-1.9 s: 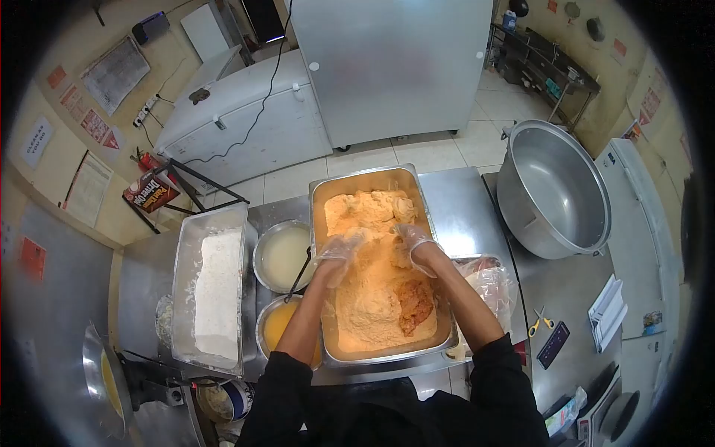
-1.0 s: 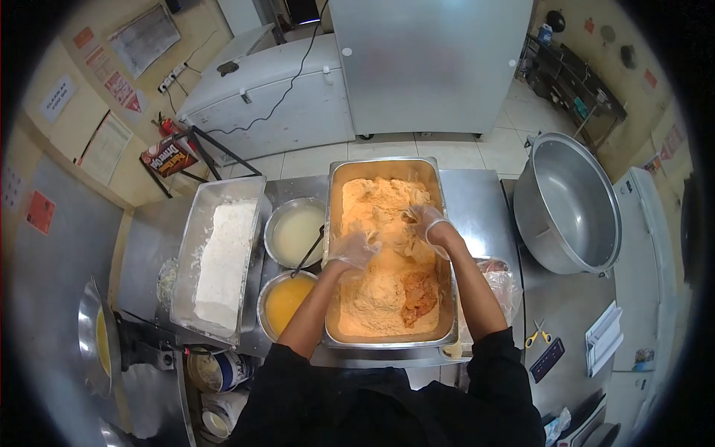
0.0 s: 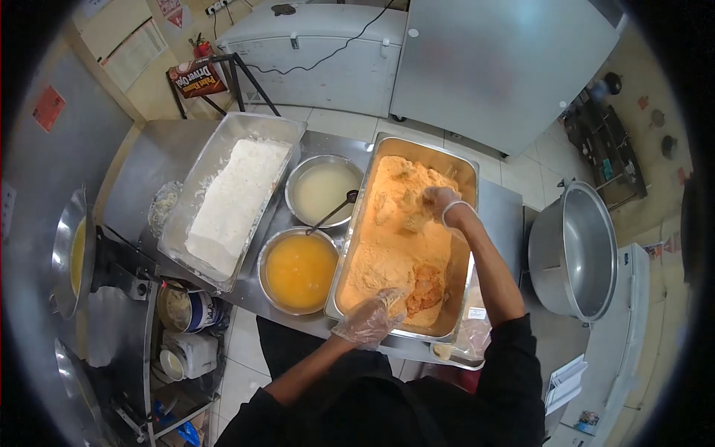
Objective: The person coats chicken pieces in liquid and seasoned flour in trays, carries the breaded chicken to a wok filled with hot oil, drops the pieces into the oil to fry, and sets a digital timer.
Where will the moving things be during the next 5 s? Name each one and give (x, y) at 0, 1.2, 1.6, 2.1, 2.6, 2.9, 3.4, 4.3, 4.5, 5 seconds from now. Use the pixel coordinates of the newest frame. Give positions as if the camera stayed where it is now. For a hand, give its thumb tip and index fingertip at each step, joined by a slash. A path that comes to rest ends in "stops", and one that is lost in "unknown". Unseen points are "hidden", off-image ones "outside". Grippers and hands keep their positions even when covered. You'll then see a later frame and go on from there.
bunch of coated chicken pieces: (418, 216) (302, 256) (304, 254) (296, 258) (318, 238) (395, 229) (400, 266) (397, 271) stops
left hand: (401, 316)/(402, 293) (391, 313)/(389, 302) (392, 309)/(386, 303) (389, 312)/(384, 306) (381, 308)/(380, 291) (344, 286)/(344, 261) (367, 242)/(364, 215) (386, 209)/(379, 208) (385, 225)/(378, 223) (399, 227)/(402, 218)
right hand: (430, 207)/(431, 205) (303, 248)/(297, 243) (302, 252)/(302, 247) (296, 251)/(291, 244) (330, 228)/(326, 220) (397, 230)/(395, 223) (417, 273)/(414, 262) (407, 208)/(408, 202) (437, 206)/(434, 200) (439, 228)/(434, 209)

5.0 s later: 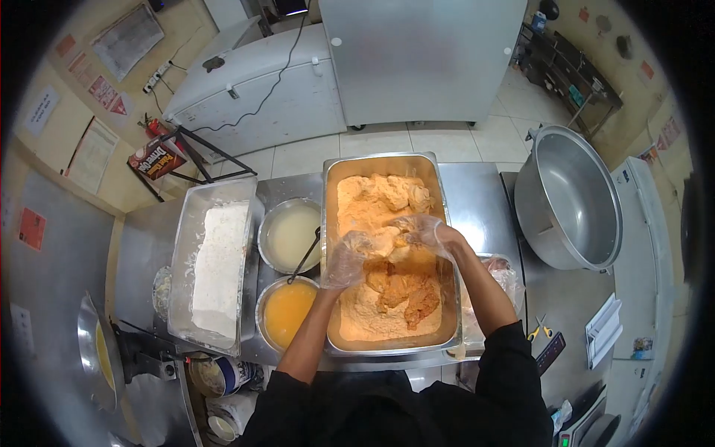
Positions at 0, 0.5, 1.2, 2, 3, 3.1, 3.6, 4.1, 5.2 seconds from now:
bunch of coated chicken pieces: (391, 242) (390, 250) (403, 230) (288, 304) (305, 303) (307, 304) (306, 302) (289, 307) (350, 294)
left hand: (366, 252)/(368, 241) (357, 264)/(364, 253) (372, 304)/(376, 290) (375, 331)/(373, 314) (373, 332)/(377, 315) (376, 331)/(379, 315) (385, 328)/(384, 315) (377, 332)/(375, 324) (294, 313)/(280, 303)
right hand: (405, 239)/(396, 221) (409, 241)/(403, 233) (404, 227)/(395, 214) (264, 306)/(252, 292) (286, 312)/(287, 309) (288, 312)/(289, 310) (286, 314)/(287, 308) (267, 315)/(263, 303) (343, 302)/(339, 281)

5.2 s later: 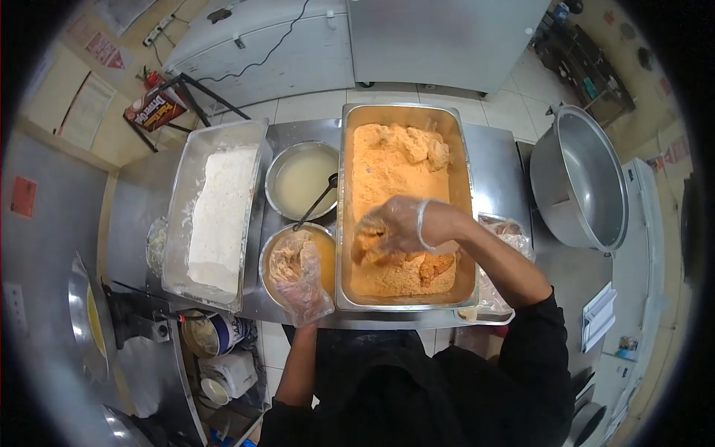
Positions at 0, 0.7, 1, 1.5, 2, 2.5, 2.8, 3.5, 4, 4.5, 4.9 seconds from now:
bunch of coated chicken pieces: (370, 242) (383, 259) stops
bunch of coated chicken pieces: hidden hidden hidden hidden (414, 157) (416, 162) (421, 156) (420, 165) (419, 176) (409, 180) (409, 182)
left hand: (313, 260)/(297, 247) (375, 201)/(370, 176) (407, 154)/(393, 140) (393, 138)/(377, 135) (387, 137)/(382, 147) (383, 168)/(379, 178) (381, 180)/(369, 188) (381, 179)/(381, 189) (396, 185)/(388, 192) (400, 165)/(394, 170) (396, 173)/(388, 168)
right hand: (376, 246)/(369, 223) (429, 181)/(438, 173) (430, 164)/(440, 140) (412, 147)/(415, 130) (415, 143)/(418, 146) (426, 140)/(417, 145) (430, 154)/(427, 143) (426, 170)/(427, 157) (429, 187)/(427, 165) (417, 185)/(421, 166) (414, 185)/(417, 171)

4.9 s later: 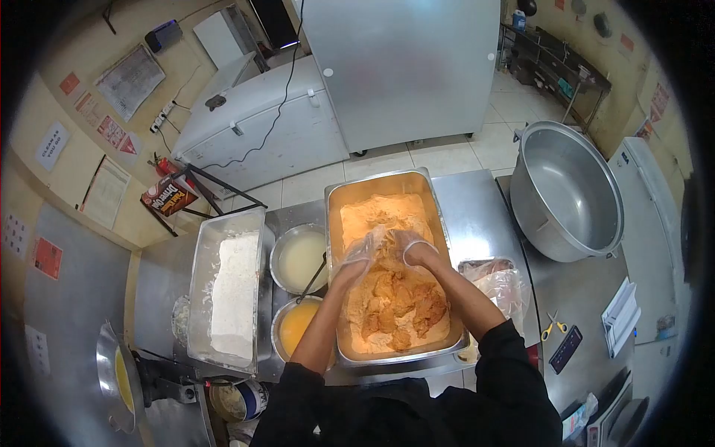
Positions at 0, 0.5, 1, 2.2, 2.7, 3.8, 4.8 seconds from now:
bunch of coated chicken pieces: (387, 248) (391, 225) (287, 320) (315, 317) (302, 324) (391, 294) (395, 292)
left hand: (370, 243)/(368, 239) (343, 325)/(346, 305) (385, 342)/(385, 328) (388, 342)/(388, 325) (382, 341)/(386, 332) (343, 319)/(353, 307) (378, 229)/(374, 228)
right hand: (392, 250)/(394, 236) (394, 225)/(392, 214) (287, 312)/(284, 298) (308, 319)/(307, 315) (291, 323)/(288, 314) (403, 303)/(404, 291) (392, 215)/(398, 220)

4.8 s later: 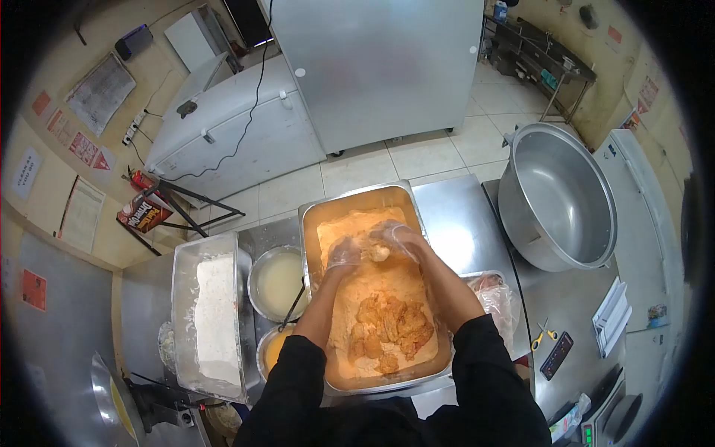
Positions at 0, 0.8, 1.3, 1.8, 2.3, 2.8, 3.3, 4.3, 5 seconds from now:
bunch of coated chicken pieces: (377, 248) (366, 260) (372, 269) (357, 279) (372, 272) (298, 318) (264, 370) (282, 364) (276, 359)
left hand: (358, 250)/(353, 248) (345, 272)/(344, 264) (337, 278)/(335, 267) (352, 282)/(350, 267) (335, 311)/(325, 287) (375, 381)/(377, 367) (381, 380)/(380, 366) (375, 373)/(378, 360) (380, 376)/(385, 361)
right hand: (372, 239)/(378, 241) (379, 248)/(375, 244) (383, 266)/(381, 259) (372, 284)/(356, 262) (380, 272)/(376, 256) (313, 308)/(304, 295) (265, 368)/(261, 360) (284, 376)/(287, 372) (277, 357)/(277, 346)

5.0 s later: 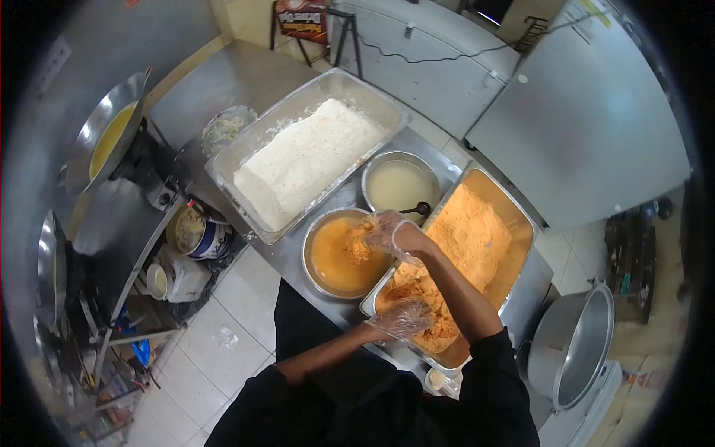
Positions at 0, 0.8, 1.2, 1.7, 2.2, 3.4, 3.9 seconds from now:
bunch of coated chicken pieces: (361, 240) (472, 291) (461, 286) (461, 286) (445, 285) (455, 294) hidden
left hand: (413, 332)/(429, 325) (427, 315)/(432, 310) (443, 329)/(447, 315) (420, 331)/(437, 317) (419, 284)/(408, 270) (459, 261)/(448, 254) (433, 270)/(419, 268)
right hand: (367, 240)/(373, 231) (484, 305)/(491, 287) (461, 275)/(486, 258) (467, 279)/(487, 261) (427, 346)/(435, 346) (470, 282)/(480, 283) (481, 299)/(472, 299)

